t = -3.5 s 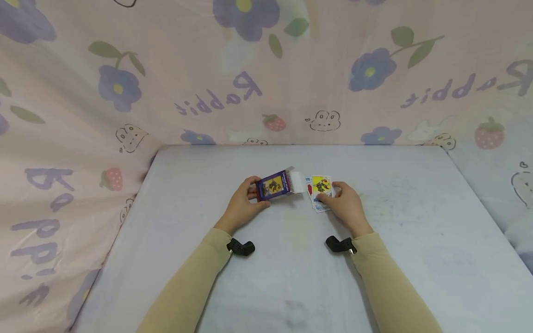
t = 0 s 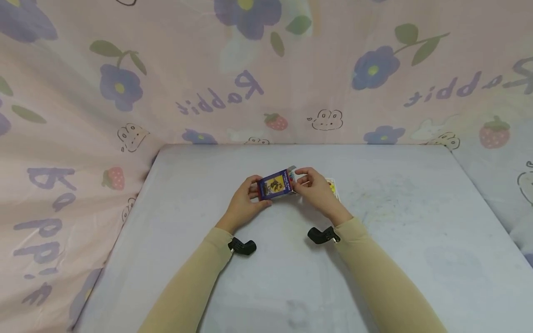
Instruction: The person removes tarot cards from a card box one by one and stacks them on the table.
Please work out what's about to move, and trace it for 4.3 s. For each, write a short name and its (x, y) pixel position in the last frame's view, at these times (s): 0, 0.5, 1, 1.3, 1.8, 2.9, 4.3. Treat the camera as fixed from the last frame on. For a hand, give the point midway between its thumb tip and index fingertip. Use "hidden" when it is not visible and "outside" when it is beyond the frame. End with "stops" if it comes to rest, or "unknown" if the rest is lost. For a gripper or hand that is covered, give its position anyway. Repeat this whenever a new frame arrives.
tarot card with red-robed figure: (292, 179) (296, 181) (308, 181) (310, 183) (309, 189) (328, 189) (325, 193)
right hand: (297, 179) (306, 173) (319, 174) (319, 178) (316, 184) (337, 188) (342, 191)

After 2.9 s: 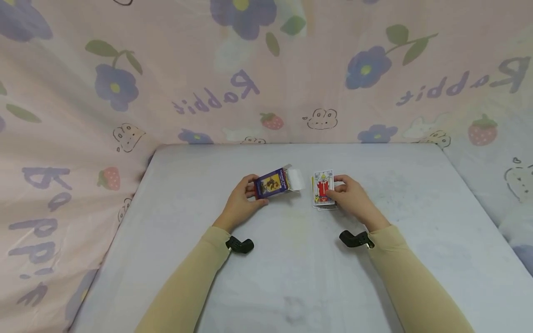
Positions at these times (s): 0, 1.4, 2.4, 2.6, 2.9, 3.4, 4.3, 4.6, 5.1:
tarot card with red-robed figure: (324, 187) (321, 190) (317, 198) stops
right hand: (333, 186) (337, 189) (310, 170) (302, 170) (295, 173) (292, 177) (305, 173) (311, 174) (313, 180)

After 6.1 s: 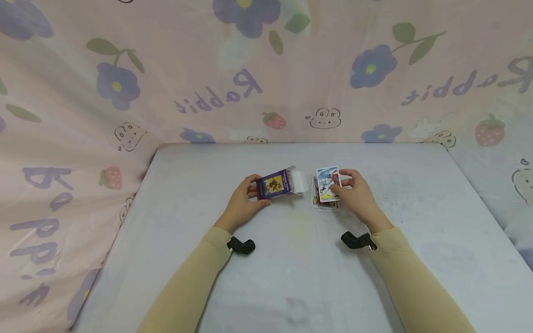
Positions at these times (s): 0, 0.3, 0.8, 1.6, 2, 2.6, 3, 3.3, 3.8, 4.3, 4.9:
tarot card with orange wheel: hidden hidden hidden hidden hidden hidden hidden hidden (291, 177) (295, 182) (309, 180)
right hand: (339, 178) (339, 181) (335, 182) (338, 186) (332, 173) (300, 170) (297, 173) (296, 176) (297, 175) (306, 173) (326, 171)

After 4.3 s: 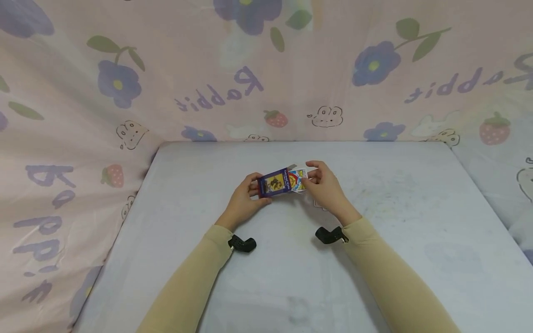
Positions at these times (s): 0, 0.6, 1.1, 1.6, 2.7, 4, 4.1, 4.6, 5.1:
tarot card with orange wheel: (297, 180) (311, 179) (312, 183) (312, 186) (331, 184) (330, 188) stops
right hand: (307, 171) (327, 170) (323, 178) (322, 184) (340, 183) (335, 185) (334, 186) (332, 185) (325, 180)

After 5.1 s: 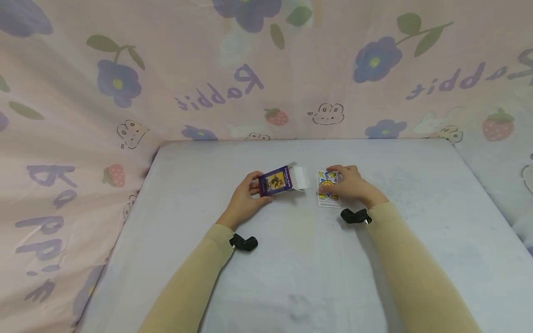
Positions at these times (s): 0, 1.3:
right hand: (326, 179) (331, 189)

